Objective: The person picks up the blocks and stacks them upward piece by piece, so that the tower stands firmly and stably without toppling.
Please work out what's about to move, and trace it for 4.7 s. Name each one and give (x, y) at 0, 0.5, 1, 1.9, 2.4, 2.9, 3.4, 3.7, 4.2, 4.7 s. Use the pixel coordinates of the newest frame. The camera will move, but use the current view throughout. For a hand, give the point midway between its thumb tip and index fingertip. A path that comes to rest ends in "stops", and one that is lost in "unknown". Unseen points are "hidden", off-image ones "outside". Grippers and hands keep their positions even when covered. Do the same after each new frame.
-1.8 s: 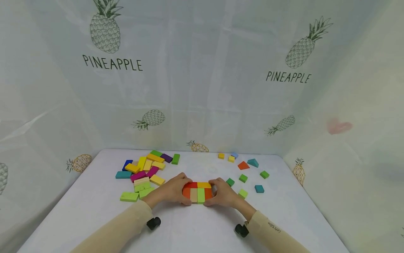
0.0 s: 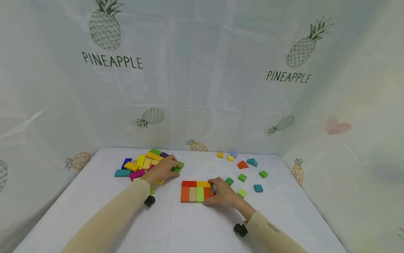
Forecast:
green rectangular block: (179, 167) (178, 170) (183, 190) (190, 206) (194, 207) (200, 206) (203, 206) stops
left hand: (180, 173) (178, 172) (183, 193) (192, 212) (194, 211) (200, 210) (202, 210) stops

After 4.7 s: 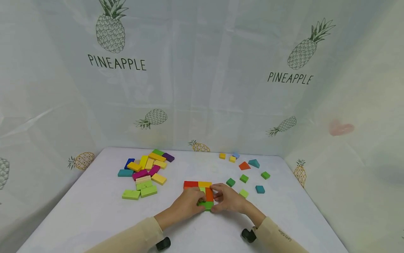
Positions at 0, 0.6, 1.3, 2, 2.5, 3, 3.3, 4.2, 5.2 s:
pale yellow rectangular block: (159, 179) (160, 179) (160, 180) (175, 190) (185, 205) (188, 206) stops
left hand: (207, 210) (180, 185) (162, 183) (179, 194) (189, 210) (190, 209) (193, 208) (193, 208) (168, 171)

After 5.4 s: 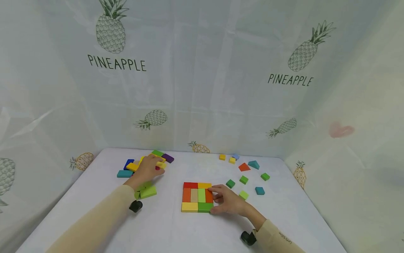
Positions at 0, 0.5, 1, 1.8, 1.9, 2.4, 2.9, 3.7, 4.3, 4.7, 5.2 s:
pale yellow rectangular block: (162, 165) (164, 167) (166, 170) (188, 185) (192, 189) (200, 194) (203, 194) stops
left hand: (163, 167) (164, 173) (167, 172) (190, 188) (193, 191) (201, 197) (204, 197) (205, 197) (205, 197) (205, 197) (178, 178)

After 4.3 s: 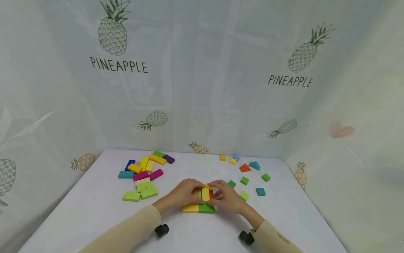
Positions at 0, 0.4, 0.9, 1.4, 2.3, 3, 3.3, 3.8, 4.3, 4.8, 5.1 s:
magenta rectangular block: (156, 174) (156, 174) (157, 174) (157, 173) (165, 180) (188, 193) (190, 194) stops
left hand: (206, 197) (205, 197) (179, 179) (159, 177) (166, 182) (190, 196) (193, 197) (193, 198) (194, 199) (192, 195) (176, 179)

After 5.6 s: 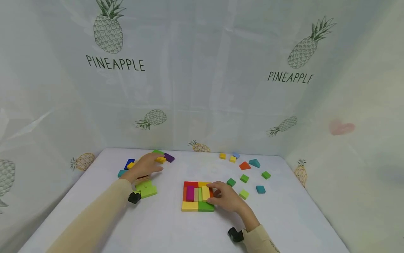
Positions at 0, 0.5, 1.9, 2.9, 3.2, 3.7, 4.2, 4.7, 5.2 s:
long golden-yellow block: (160, 160) (164, 161) (182, 174) (199, 187) stops
left hand: (161, 164) (163, 167) (180, 176) (197, 190) (197, 190) (196, 193) stops

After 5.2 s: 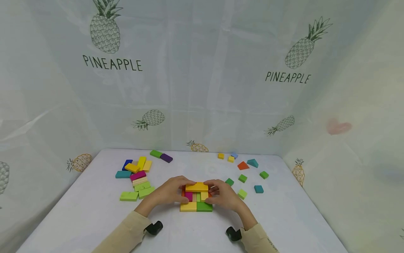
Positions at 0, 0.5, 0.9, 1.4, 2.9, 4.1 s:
long bright yellow block: (141, 163) (141, 163) (141, 163) (142, 162) (154, 160) (197, 194)
left hand: (193, 196) (176, 177) (151, 162) (144, 165) (150, 164) (196, 198)

